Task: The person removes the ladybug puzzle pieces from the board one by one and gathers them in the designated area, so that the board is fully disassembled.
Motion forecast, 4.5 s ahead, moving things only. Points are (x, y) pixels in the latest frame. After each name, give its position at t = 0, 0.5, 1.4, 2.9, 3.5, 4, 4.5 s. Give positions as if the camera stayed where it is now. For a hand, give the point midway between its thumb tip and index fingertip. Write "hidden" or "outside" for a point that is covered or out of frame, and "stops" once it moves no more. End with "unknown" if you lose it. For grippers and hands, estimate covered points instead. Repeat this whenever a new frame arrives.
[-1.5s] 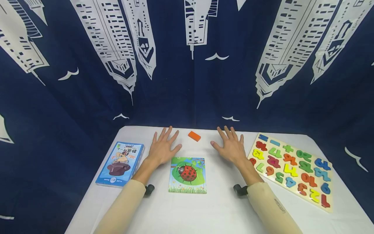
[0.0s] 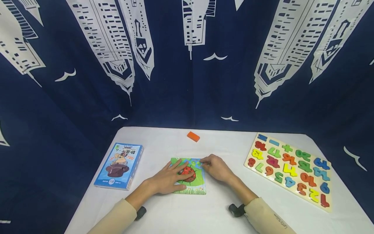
blue and green corner jigsaw piece: (197, 164) (197, 164) (200, 164) (225, 162) (232, 162) (235, 163) (235, 163)
right hand: (205, 163) (207, 163) (203, 161) (230, 157) (237, 158) (240, 158) (240, 159)

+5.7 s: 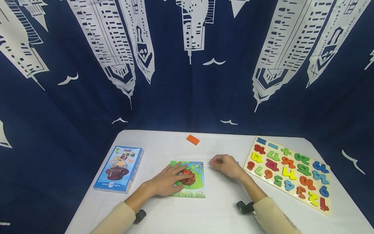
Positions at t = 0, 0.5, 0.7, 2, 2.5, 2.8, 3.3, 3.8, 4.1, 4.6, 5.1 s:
blue, green and red edge jigsaw piece: (188, 166) (188, 166) (188, 166) (187, 166) (187, 166) (187, 166) (190, 166) (202, 166) (209, 166) (218, 165) (221, 165)
right hand: (215, 165) (199, 167) (198, 167) (194, 165) (193, 165) (194, 165) (198, 163) (211, 161) (218, 162) (226, 161) (227, 161)

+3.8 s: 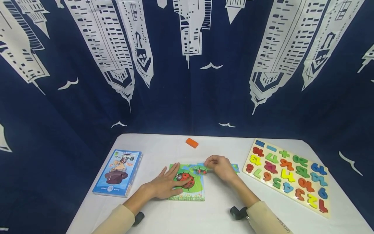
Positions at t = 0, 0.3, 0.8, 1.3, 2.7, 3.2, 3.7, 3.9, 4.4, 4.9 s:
blue, green and red edge jigsaw piece: (201, 169) (208, 169) (217, 168) (219, 168) (222, 167) stops
right hand: (210, 164) (217, 164) (224, 163) (226, 164) (227, 163) (227, 163) (227, 163) (226, 162) (210, 166) (191, 172)

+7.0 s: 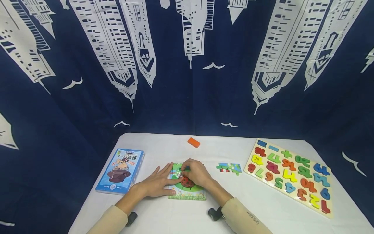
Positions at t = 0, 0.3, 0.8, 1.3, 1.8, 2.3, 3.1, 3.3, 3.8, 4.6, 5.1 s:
green corner jigsaw piece with ladybug eyes: (177, 169) (177, 169) (178, 169) (178, 169) (178, 169) (183, 168) (199, 163) (204, 161) (209, 165) (212, 166) (212, 167)
right hand: (185, 172) (186, 172) (184, 166) (184, 166) (184, 166) (190, 165) (206, 159) (210, 158) (216, 162) stops

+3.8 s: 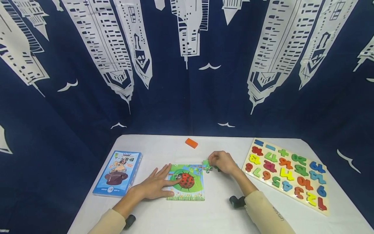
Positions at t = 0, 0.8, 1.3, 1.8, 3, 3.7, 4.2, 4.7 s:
right hand: (214, 162) (215, 163) (215, 163) (215, 164) (213, 164) (202, 181) stops

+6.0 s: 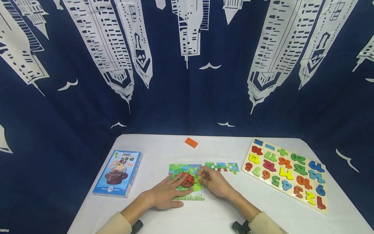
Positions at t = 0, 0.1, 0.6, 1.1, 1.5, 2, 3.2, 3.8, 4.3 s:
red and green jigsaw piece with ladybug's back: (195, 179) (195, 179) (202, 177) (217, 174) (229, 179) (236, 178) stops
right hand: (203, 178) (203, 177) (210, 173) (225, 171) (236, 175) (242, 175) stops

